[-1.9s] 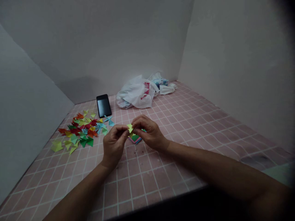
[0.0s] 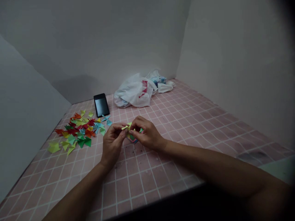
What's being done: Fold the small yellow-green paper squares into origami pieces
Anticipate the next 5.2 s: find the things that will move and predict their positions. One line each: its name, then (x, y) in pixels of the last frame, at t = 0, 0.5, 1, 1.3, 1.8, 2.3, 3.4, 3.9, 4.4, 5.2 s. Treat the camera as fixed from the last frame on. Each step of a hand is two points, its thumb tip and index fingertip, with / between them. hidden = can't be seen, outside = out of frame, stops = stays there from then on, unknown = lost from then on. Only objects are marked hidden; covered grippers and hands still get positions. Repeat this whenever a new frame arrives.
left hand: (128, 129)/(126, 130) (128, 130)/(129, 130) (127, 127)/(127, 132) (123, 125)/(124, 130) (119, 124)/(119, 130) (121, 125)/(121, 130) (135, 132)/(132, 133) (131, 129)/(131, 132) (131, 130)/(132, 132) (129, 130)/(124, 125)

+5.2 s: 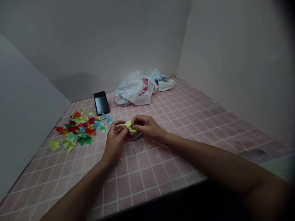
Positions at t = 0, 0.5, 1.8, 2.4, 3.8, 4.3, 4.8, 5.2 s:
left hand: (130, 128)/(125, 123) (132, 128)/(129, 128) (129, 128)/(126, 126) (129, 127)/(123, 122) (131, 128)/(130, 133) (131, 127)/(131, 134) (129, 127)/(128, 132) (130, 127)/(128, 133)
right hand: (132, 127)/(132, 127) (130, 128)/(132, 126) (135, 127)/(132, 129) (132, 120)/(134, 121) (131, 124)/(135, 129) (131, 126)/(134, 131) (130, 125)/(135, 129) (129, 128)/(133, 132)

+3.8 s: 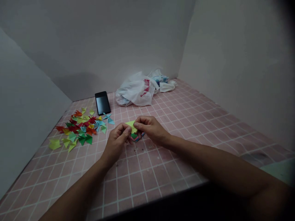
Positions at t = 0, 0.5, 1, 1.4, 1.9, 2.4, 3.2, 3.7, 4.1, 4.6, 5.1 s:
left hand: (132, 128)/(131, 134) (133, 128)/(132, 134) (130, 127)/(129, 132) (132, 128)/(130, 133) (132, 127)/(128, 132) (132, 127)/(128, 132) (132, 127)/(130, 131) (131, 127)/(128, 132) (123, 124)/(123, 130) (125, 124)/(122, 128) (126, 125)/(120, 125)
right hand: (133, 125)/(136, 129) (132, 126)/(135, 131) (132, 126)/(136, 129) (130, 128)/(134, 132) (131, 133)/(136, 134) (130, 133)/(136, 134) (130, 129)/(134, 133) (129, 130)/(135, 137) (128, 134)/(134, 137) (129, 132)/(134, 136) (131, 130)/(134, 132)

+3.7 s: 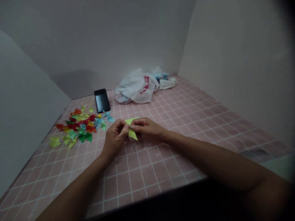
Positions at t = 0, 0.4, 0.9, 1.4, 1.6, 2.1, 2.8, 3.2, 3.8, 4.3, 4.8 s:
left hand: (130, 124)/(127, 130) (122, 121)/(122, 127) (124, 122)/(121, 126) (126, 122)/(120, 122) (130, 123)/(127, 125) (127, 122)/(125, 128) (127, 121)/(126, 130) (124, 120)/(125, 132) (128, 123)/(129, 132) (129, 123)/(128, 127) (129, 124)/(129, 127)
right hand: (128, 127)/(134, 134) (128, 132)/(133, 135) (128, 130)/(134, 134) (131, 128)/(134, 130) (131, 129)/(136, 131) (132, 123)/(135, 127) stops

